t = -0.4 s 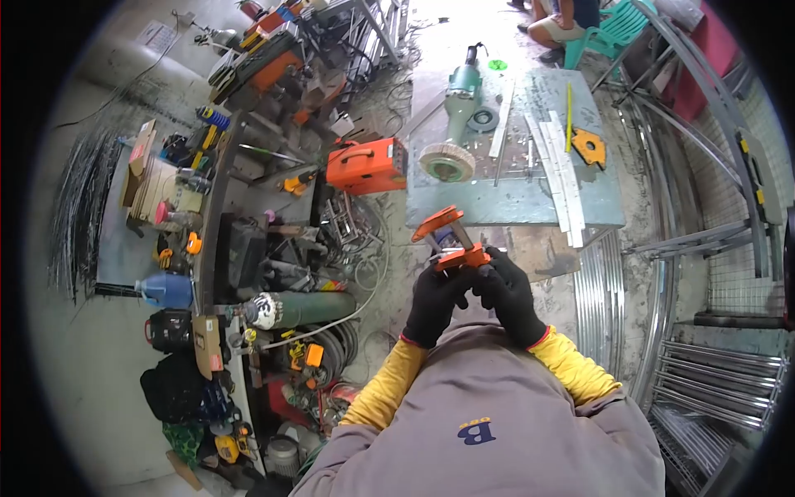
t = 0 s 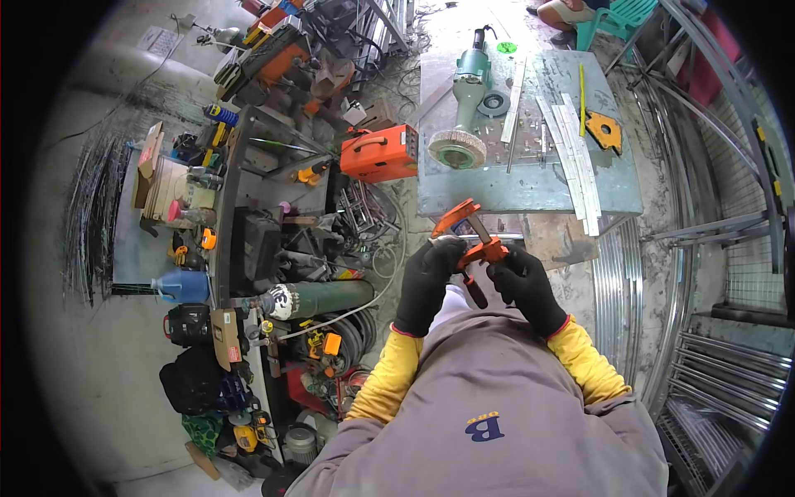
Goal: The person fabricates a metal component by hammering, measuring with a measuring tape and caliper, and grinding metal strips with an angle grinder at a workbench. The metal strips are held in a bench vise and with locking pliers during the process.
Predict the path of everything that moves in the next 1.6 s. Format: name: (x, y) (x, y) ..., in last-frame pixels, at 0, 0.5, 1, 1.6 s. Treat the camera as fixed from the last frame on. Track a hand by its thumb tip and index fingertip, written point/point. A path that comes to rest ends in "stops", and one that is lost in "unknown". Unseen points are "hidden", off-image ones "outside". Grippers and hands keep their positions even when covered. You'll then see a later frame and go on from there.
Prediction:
orange bar clamp: (476, 237) (489, 235) (493, 224) (504, 211)
left hand: (449, 250)/(460, 245) (466, 254)/(473, 240) (470, 253)/(475, 230) (499, 239)/(503, 245)
right hand: (495, 269)/(489, 259) (510, 266)/(494, 266) (523, 238)/(496, 240) (529, 230)/(513, 225)

